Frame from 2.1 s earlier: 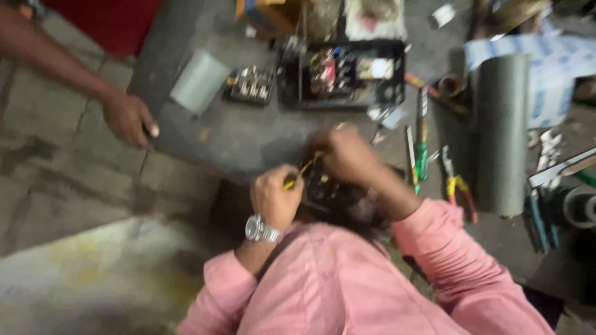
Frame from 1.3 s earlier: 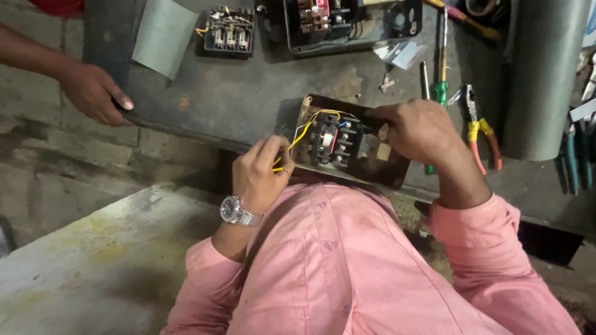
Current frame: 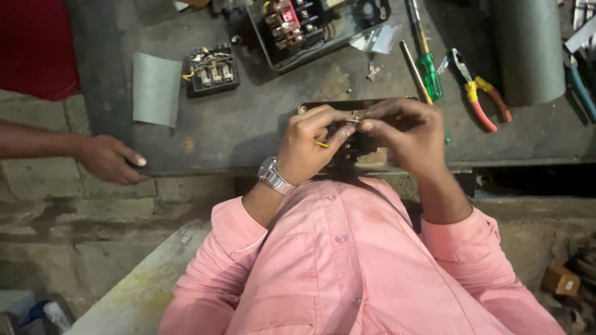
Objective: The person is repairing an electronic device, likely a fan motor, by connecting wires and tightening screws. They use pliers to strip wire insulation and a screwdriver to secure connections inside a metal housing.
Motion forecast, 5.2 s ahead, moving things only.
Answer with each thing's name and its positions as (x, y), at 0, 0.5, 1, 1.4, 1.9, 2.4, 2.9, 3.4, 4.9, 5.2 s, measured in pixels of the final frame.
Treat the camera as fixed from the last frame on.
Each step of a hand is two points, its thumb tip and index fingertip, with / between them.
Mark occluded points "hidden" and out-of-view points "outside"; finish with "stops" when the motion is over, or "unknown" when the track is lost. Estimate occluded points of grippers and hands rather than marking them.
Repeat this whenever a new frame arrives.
open metal housing with contactor: (361, 140) (361, 140) (361, 140) (361, 140) (361, 140) (361, 140) (361, 140) (361, 135) (347, 90) (349, 91)
long yellow wire: (321, 143) (346, 129) (350, 130) (344, 126) (338, 127) (328, 126) (326, 126) (317, 112) (296, 62) (303, 60)
left hand: (351, 129)/(349, 118) (379, 118)/(381, 111) (382, 119)/(383, 109) (378, 118)/(380, 103) (359, 110)/(361, 92) (355, 111)/(348, 94) (350, 107)/(343, 91) (348, 130)/(331, 134) (334, 100)/(311, 81) (335, 104)/(318, 83)
right hand: (368, 123)/(369, 115) (452, 116)/(468, 92) (423, 119)/(416, 120) (422, 110)/(409, 124) (422, 107)/(413, 124) (427, 96)/(417, 118) (426, 93)/(416, 115) (391, 133)/(383, 133) (406, 99)/(412, 95) (387, 97)/(407, 81)

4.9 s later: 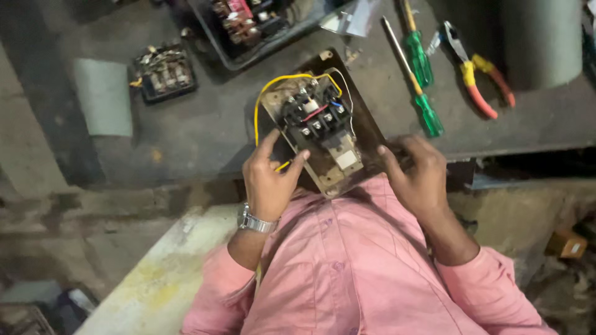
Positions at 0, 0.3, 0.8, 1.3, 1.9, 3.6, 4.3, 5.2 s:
open metal housing with contactor: (322, 123) (327, 123) (324, 123) (315, 121) (305, 99) (259, 121) stops
yellow-handled tester screwdriver: hidden hidden hidden hidden hidden hidden (286, 137) (264, 148)
long yellow wire: (257, 110) (266, 103) (266, 103) (259, 90) (263, 53) (215, 175) (197, 185) (205, 186)
left hand: (304, 150)/(277, 128) (306, 151)/(286, 126) (303, 147)/(284, 122) (291, 148)/(274, 110) (251, 78)/(247, 65) (255, 176)/(274, 161) (251, 166)/(274, 172) (264, 165)/(279, 163)
right hand: (384, 146)/(391, 140) (363, 143)/(384, 124) (364, 144)/(385, 127) (349, 146)/(370, 130) (328, 153)/(335, 134) (542, 120)/(538, 84) (292, 135)/(281, 122) (274, 145)/(256, 135)

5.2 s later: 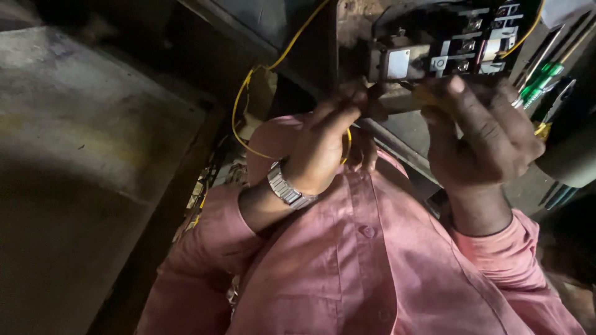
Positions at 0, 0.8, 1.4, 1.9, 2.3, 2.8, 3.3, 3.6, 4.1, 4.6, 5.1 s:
open metal housing with contactor: (433, 51) (433, 51) (433, 51) (433, 51) (422, 51) (428, 58) (435, 59) (467, 113) stops
pliers with red and yellow handles: (549, 121) (549, 121) (549, 121) (549, 121) (549, 121) (549, 121) (549, 121) (549, 121) (547, 105) (567, 187) (523, 154)
yellow-handled tester screwdriver: (426, 95) (428, 103) (429, 103) (438, 132) (444, 149) (503, 131) (590, 151) outside outside stops
long yellow wire: (251, 74) (254, 71) (257, 72) (268, 74) outside outside outside outside (379, 106) (545, 58) (578, 88)
left hand: (355, 103)/(374, 113) (347, 99)/(364, 80) (350, 94)/(366, 76) (342, 95)/(356, 101) (343, 11)/outside (355, 64)/(331, 67) (396, 100)/(377, 99) (472, 40)/(520, 11) (509, 68)/(517, 53) (575, 72)/(593, 67) outside
right hand: (428, 98)/(457, 77) (437, 97)/(441, 83) (430, 98)/(445, 78) (560, 140)/(565, 116) (380, 124)/(390, 112) (418, 117)/(429, 103) (487, 82)/(516, 54) (554, 100)/outside (524, 132)/(572, 121) (528, 198)/(538, 168) (507, 174)/(484, 168)

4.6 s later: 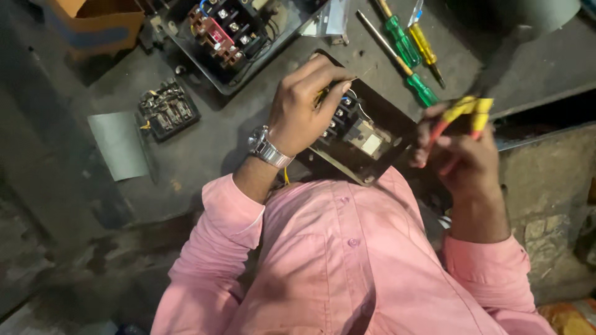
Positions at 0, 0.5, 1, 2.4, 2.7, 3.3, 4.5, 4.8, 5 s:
pliers with red and yellow handles: (470, 104) (413, 115) (409, 113) (429, 118) (418, 120) (414, 126) (434, 115) (437, 116) (416, 122)
long yellow wire: (321, 96) (334, 101) (291, 118) (336, 104) (335, 103) (335, 103) (338, 110) stops
left hand: (345, 83)/(348, 76) (360, 82)/(371, 73) (371, 88)/(383, 79) (370, 88)/(375, 82) (368, 83)/(374, 77) (370, 83)/(375, 81) (375, 92)/(378, 88) (374, 92)/(381, 86) (371, 91)/(378, 82)
right hand: (444, 138)/(432, 114) (407, 139)/(397, 145) (404, 136)/(406, 123) (424, 145)/(428, 105) (417, 151)/(416, 108) (408, 150)/(407, 137) (421, 143)/(408, 130) (425, 141)/(423, 128) (408, 149)/(407, 128)

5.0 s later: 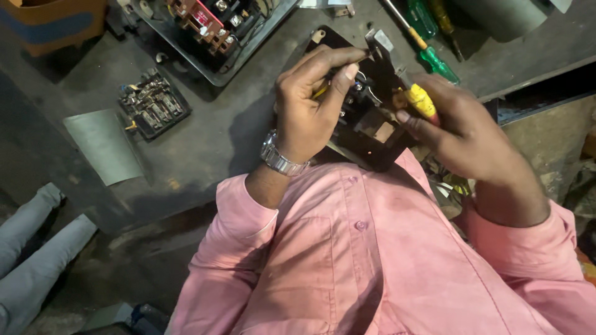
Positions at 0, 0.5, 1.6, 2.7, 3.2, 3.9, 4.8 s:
pliers with red and yellow handles: (408, 90) (403, 87) (409, 63) hidden (404, 20) stops
long yellow wire: (320, 91) (322, 91) (307, 98) (297, 97) (300, 94) (309, 91) (322, 40)
left hand: (353, 65)/(359, 53) (355, 65)/(360, 53) (335, 70)/(340, 60) (321, 70)/(323, 62) (322, 68)/(323, 62) (334, 65)/(332, 59) (333, 67)/(338, 55)
right hand: (404, 121)/(400, 98) (391, 114)/(394, 100) (406, 91)/(413, 75) (348, 73)/(350, 44) (338, 70)/(348, 68) (359, 66)/(361, 39) (358, 72)/(353, 70)

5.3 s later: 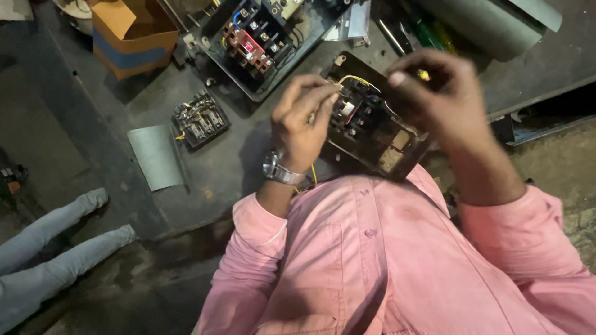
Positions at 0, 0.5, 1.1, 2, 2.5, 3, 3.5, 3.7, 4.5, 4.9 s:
open metal housing with contactor: (372, 116) (372, 116) (372, 116) (372, 116) (372, 116) (345, 138) (361, 140) (362, 139) (359, 142) (358, 142)
long yellow wire: (317, 116) (327, 94) (314, 112) (308, 90) (314, 95) (299, 114) (312, 135) (318, 129) stops
left hand: (332, 97)/(334, 87) (319, 95)/(319, 86) (316, 124)/(306, 115) (309, 108)/(316, 91) (310, 105)/(309, 112) (294, 130)/(300, 119) (306, 156)/(313, 146) (313, 160)/(317, 150) (309, 154)/(321, 137) (319, 153)/(318, 139)
right hand: (391, 84)/(390, 80) (363, 92)/(363, 80) (326, 96)/(333, 78) (323, 79)/(326, 75) (318, 84)/(318, 80) (383, 100)/(385, 83) (397, 112)/(392, 100) (396, 106)/(391, 93) (380, 116)/(376, 106) (382, 114)/(385, 104)

